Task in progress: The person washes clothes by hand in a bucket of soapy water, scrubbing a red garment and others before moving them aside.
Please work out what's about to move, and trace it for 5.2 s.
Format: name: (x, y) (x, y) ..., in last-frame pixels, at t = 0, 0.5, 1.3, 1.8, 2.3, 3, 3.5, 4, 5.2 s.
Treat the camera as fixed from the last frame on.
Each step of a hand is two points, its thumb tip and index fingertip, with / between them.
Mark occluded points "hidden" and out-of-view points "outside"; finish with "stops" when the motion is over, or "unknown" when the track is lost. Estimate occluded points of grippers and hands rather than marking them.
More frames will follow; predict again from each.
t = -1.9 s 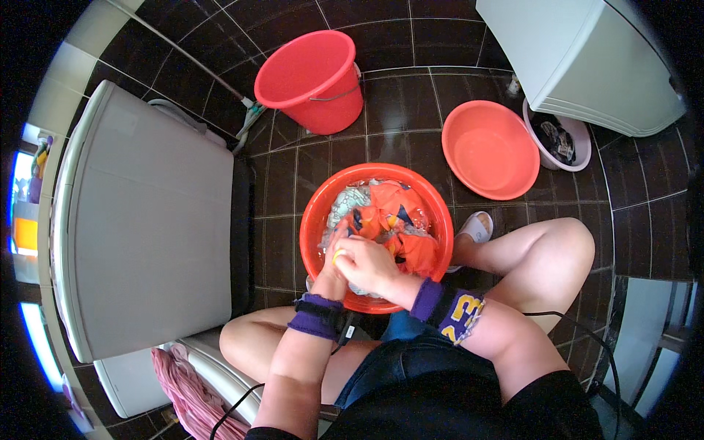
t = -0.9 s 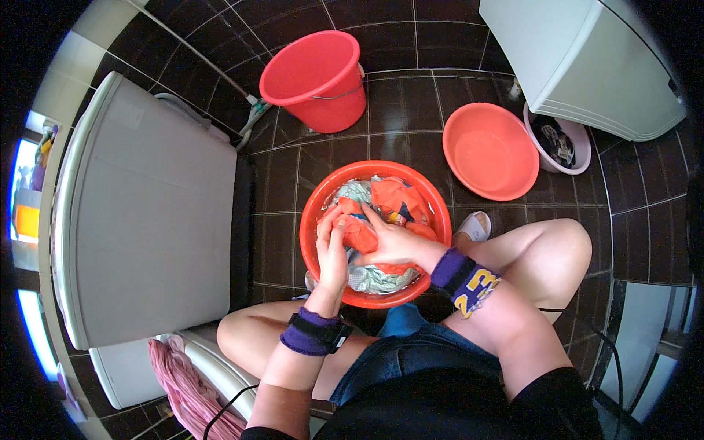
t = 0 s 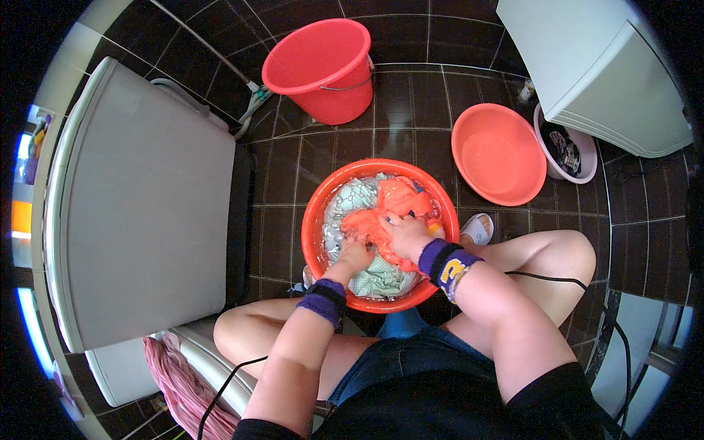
left hand: (372, 251)/(365, 231) (356, 217)/(348, 220) (357, 216)/(367, 215) (362, 233)/(355, 224) (373, 241)/(368, 236) (346, 214)/(354, 214) (343, 215)/(354, 215) (375, 240)/(372, 229) (348, 221)/(366, 216)
right hand: (395, 238)/(383, 220) (380, 225)/(374, 221) (373, 213)/(377, 224) (387, 239)/(382, 223) (382, 233)/(381, 226) (343, 243)/(351, 240) (383, 206)/(390, 207) (389, 240)/(382, 226) (363, 218)/(370, 221)

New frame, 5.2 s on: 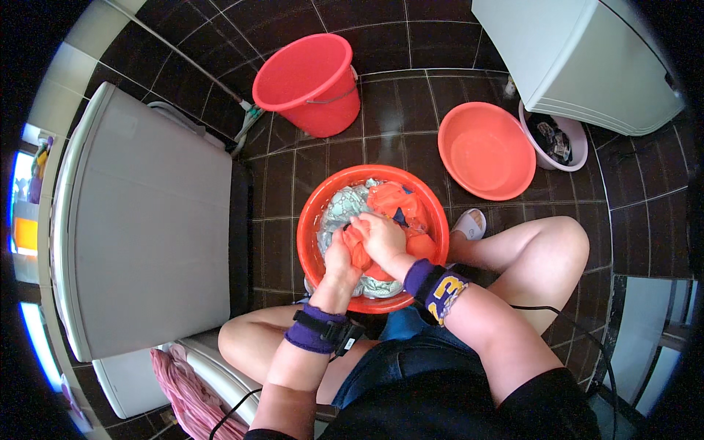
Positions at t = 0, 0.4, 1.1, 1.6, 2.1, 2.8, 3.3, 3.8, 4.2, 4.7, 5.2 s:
orange-red garment: (387, 224) (363, 221) (386, 221) (384, 223) (392, 228) (382, 228) (389, 220) (390, 223) (391, 229) (392, 220) (378, 238)
left hand: (340, 226)/(358, 220) (296, 200)/(323, 192) (363, 244)/(347, 231) (359, 236)/(363, 235) (339, 224)/(354, 222) (341, 225)/(346, 224) (369, 248)/(355, 230) (351, 228)/(360, 229) (337, 221)/(354, 219) (352, 228)/(359, 228) (322, 233)/(326, 231)
right hand: (353, 221)/(362, 225) (360, 251)/(364, 228) (387, 243)/(379, 221) (373, 239)/(371, 234) (330, 263)/(337, 254) (366, 215)/(379, 223) (382, 242)/(374, 230) (364, 230)/(365, 229) (332, 255)/(339, 249) (367, 218)/(373, 231) (402, 240)/(407, 231)

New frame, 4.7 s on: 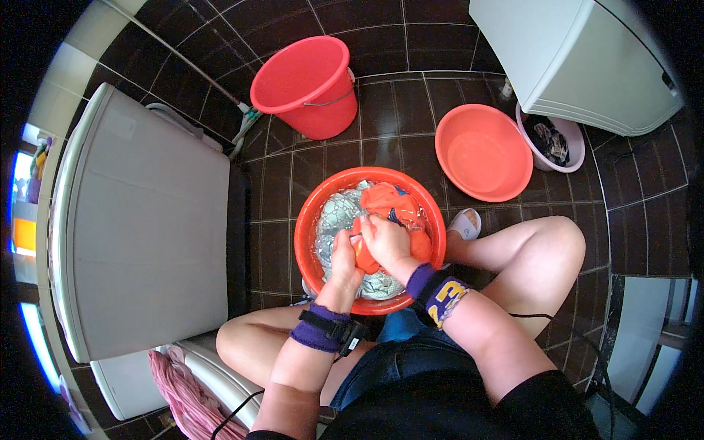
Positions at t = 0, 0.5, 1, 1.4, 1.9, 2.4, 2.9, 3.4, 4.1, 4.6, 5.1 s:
orange-red garment: (388, 222) (375, 240) (385, 237) (389, 241) (393, 258) (393, 265) (376, 245) (397, 238) (389, 235) (386, 240) (396, 236)
red wash basin with laundry: (370, 240) (370, 240) (373, 237) (371, 238) (375, 253) (378, 261) stops
left hand: (348, 231)/(356, 230) (319, 235)/(323, 234) (353, 264)/(344, 256) (360, 274)/(352, 267) (369, 294)/(361, 286) (353, 278)/(351, 275) (350, 245)/(349, 228) (378, 251)/(371, 223) (358, 247)/(337, 234) (345, 222)/(366, 226) (354, 231)/(365, 223)
right hand: (363, 220)/(370, 233) (399, 242)/(404, 233) (385, 264)/(398, 253) (392, 277)/(400, 268) (400, 298)/(408, 289) (396, 287)/(410, 278) (381, 264)/(381, 234) (384, 258)/(381, 224) (385, 257)/(384, 234) (349, 273)/(355, 256) (366, 239)/(372, 240)

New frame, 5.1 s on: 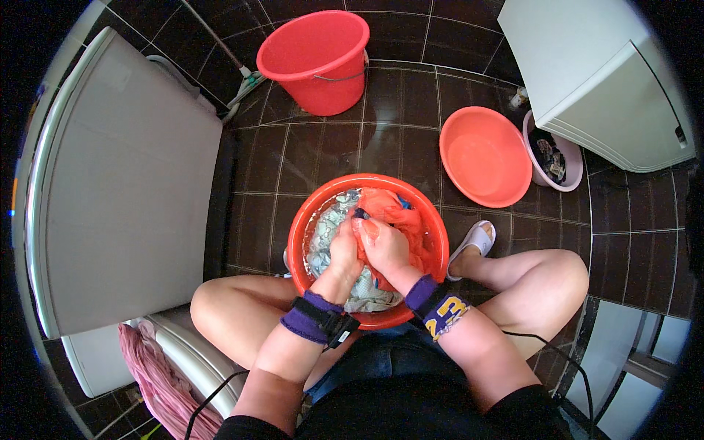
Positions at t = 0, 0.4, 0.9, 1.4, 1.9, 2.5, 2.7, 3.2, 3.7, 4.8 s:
left hand: (347, 216)/(359, 210) (357, 229)/(351, 217) (358, 244)/(355, 236) (346, 213)/(366, 220) (358, 223)/(366, 217) (361, 241)/(352, 225) (365, 239)/(353, 229) (344, 214)/(335, 220) (345, 220)/(360, 212) (362, 238)/(348, 218)
right hand: (361, 227)/(365, 228) (372, 252)/(375, 229) (374, 238)/(369, 233) (357, 241)/(360, 226) (360, 238)/(365, 241) (373, 258)/(370, 238) (375, 236)/(372, 227) (359, 237)/(361, 226) (355, 231)/(362, 233) (380, 237)/(381, 230)

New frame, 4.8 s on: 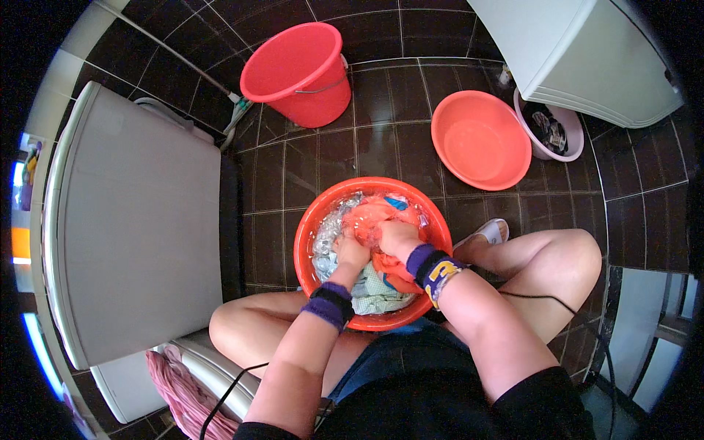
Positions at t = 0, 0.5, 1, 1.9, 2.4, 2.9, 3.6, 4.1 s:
orange-red garment: (382, 229) (386, 235) (376, 242) (378, 230) (386, 228) (389, 229) (379, 229) (373, 229)
left hand: (364, 241)/(348, 224) (340, 217)/(352, 214) (333, 221)/(357, 217) (360, 248)/(342, 230) (350, 218)/(362, 217) (341, 224)/(353, 223) (359, 240)/(347, 229) (357, 227)/(352, 226)
right hand: (380, 238)/(381, 230) (332, 259)/(342, 256) (356, 229)/(366, 211) (375, 248)/(360, 231) (360, 240)/(352, 230) (344, 245)/(351, 243) (376, 242)/(373, 232) (375, 233)/(373, 232)

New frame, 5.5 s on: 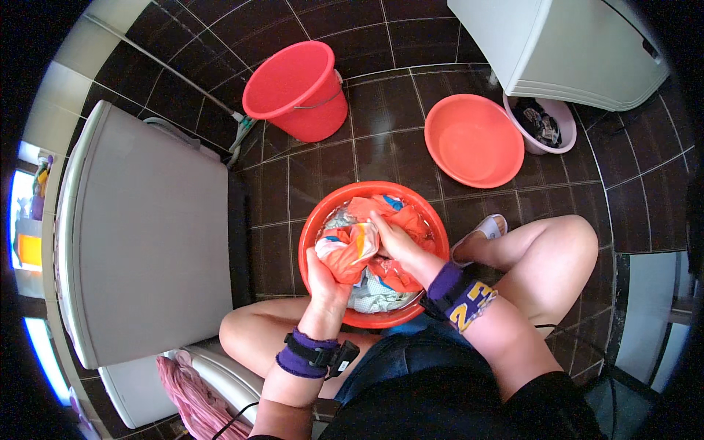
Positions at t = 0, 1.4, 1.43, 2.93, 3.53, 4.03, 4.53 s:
orange-red garment: (371, 239) (375, 231) (375, 232) (372, 231) (386, 228) (389, 235) (389, 234)
left hand: (308, 246)/(337, 228) (365, 251)/(354, 230) (366, 251)/(355, 232) (343, 227)/(345, 222) (376, 252)/(364, 243) (341, 232)/(356, 230) (340, 239)/(359, 234)
right hand: (373, 215)/(358, 227) (388, 250)/(373, 234) (387, 250)/(373, 234) (369, 218)/(380, 204) (378, 243)/(373, 236) (331, 257)/(338, 251) (347, 242)/(354, 244)

